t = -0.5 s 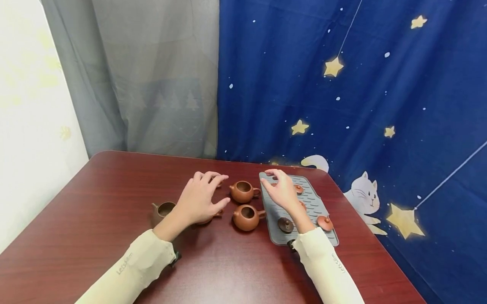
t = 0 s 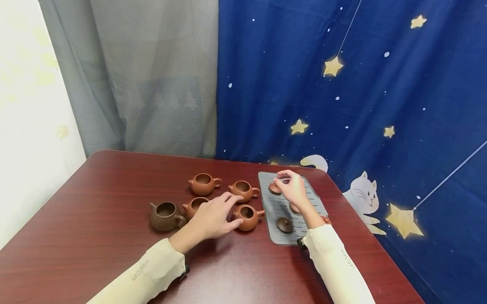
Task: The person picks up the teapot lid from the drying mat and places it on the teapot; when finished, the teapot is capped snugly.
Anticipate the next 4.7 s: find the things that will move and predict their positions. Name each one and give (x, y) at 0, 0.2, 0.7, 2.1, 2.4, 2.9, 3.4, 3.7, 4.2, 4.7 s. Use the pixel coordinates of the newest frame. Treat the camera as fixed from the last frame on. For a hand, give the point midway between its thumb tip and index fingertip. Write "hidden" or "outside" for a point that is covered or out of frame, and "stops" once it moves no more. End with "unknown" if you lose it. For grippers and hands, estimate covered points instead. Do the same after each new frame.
reddish-brown clay teapot lid: hidden hidden hidden (297, 188) (297, 188) (297, 187) (290, 183) (285, 183) (278, 184) (272, 190)
right hand: (271, 178) (276, 178) (283, 179) (295, 187) (294, 188) (295, 187) (288, 183) (282, 183) (275, 184) (269, 189)

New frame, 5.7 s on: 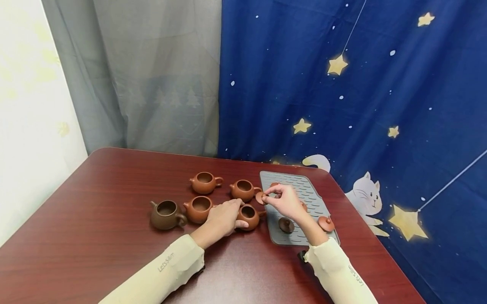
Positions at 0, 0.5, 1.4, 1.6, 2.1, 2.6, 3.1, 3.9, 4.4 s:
reddish-brown clay teapot lid: (261, 198) (256, 204) (249, 209) stops
left hand: (241, 217) (241, 217) (240, 218) (240, 218) (240, 218) (240, 218) (240, 216) (239, 213) (221, 209)
right hand: (258, 197) (252, 204) (246, 209) (246, 210) (245, 210) (245, 210) (248, 209) (255, 214) (261, 214)

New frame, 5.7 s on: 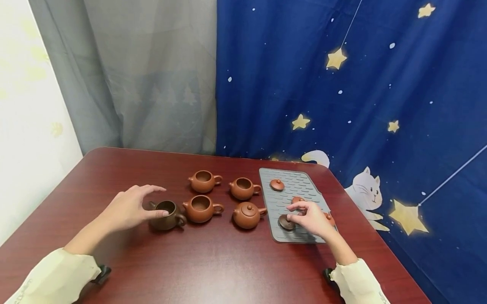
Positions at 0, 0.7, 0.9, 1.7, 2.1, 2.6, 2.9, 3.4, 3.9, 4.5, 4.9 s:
dark brown clay teapot lid: (286, 222) (286, 223) (286, 222) (283, 215) (276, 209) (264, 208) (254, 205) (239, 204) (228, 203) (213, 205) (204, 204)
left hand: (162, 202) (159, 213) stops
right hand: (283, 214) (283, 221) (283, 221) (280, 213) (273, 207) (260, 205) (250, 203) (236, 201) (224, 202) (210, 203) (202, 203)

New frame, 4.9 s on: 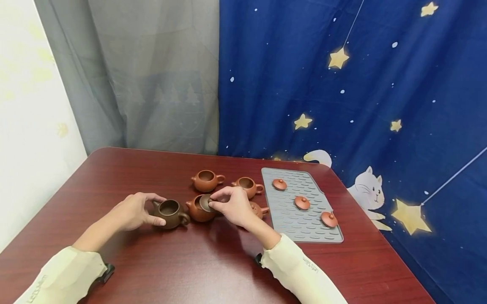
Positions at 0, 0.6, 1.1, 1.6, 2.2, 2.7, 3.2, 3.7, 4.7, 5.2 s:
dark brown clay teapot lid: (207, 203) (196, 204) (185, 205) (175, 204) (168, 205) (166, 207) (166, 207) (169, 206) (169, 206) hidden
left hand: (161, 214) (161, 214) (162, 214) (161, 213) (160, 213) (160, 213) (161, 213) (161, 212) (178, 206) (192, 203)
right hand: (205, 202) (193, 204) (182, 204) (173, 202) (165, 203) (163, 204) (162, 205) (169, 206) (207, 200) (226, 199)

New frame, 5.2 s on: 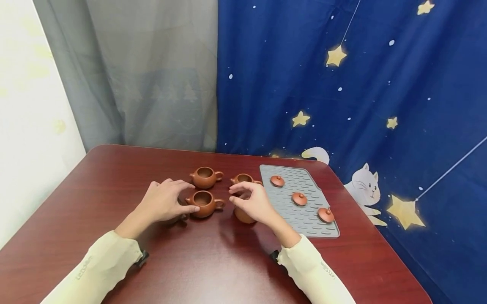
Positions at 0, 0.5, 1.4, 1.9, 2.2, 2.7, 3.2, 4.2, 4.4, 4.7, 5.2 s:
reddish-brown clay teapot lid: (299, 198) (299, 198) (299, 198) (299, 198) (297, 199) (298, 199) (296, 199) (280, 192) (276, 191) (270, 190) (259, 191)
right hand: (225, 195) (246, 192) (280, 191) (293, 191) (295, 194) (297, 198) (295, 197) (278, 189) (275, 187) (269, 186) (258, 189)

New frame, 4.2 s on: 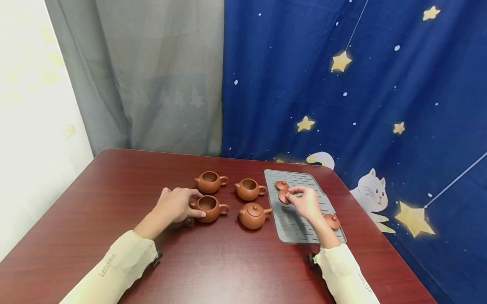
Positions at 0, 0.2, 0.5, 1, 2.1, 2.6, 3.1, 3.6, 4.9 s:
reddish-brown clay teapot lid: (285, 197) (282, 196) (275, 194) (265, 196) (237, 197) (221, 200) (212, 200) (207, 201) (208, 203)
right hand: (283, 193) (280, 192) (274, 191) (263, 193) (236, 195) (220, 199) (211, 198) (207, 199) (210, 201)

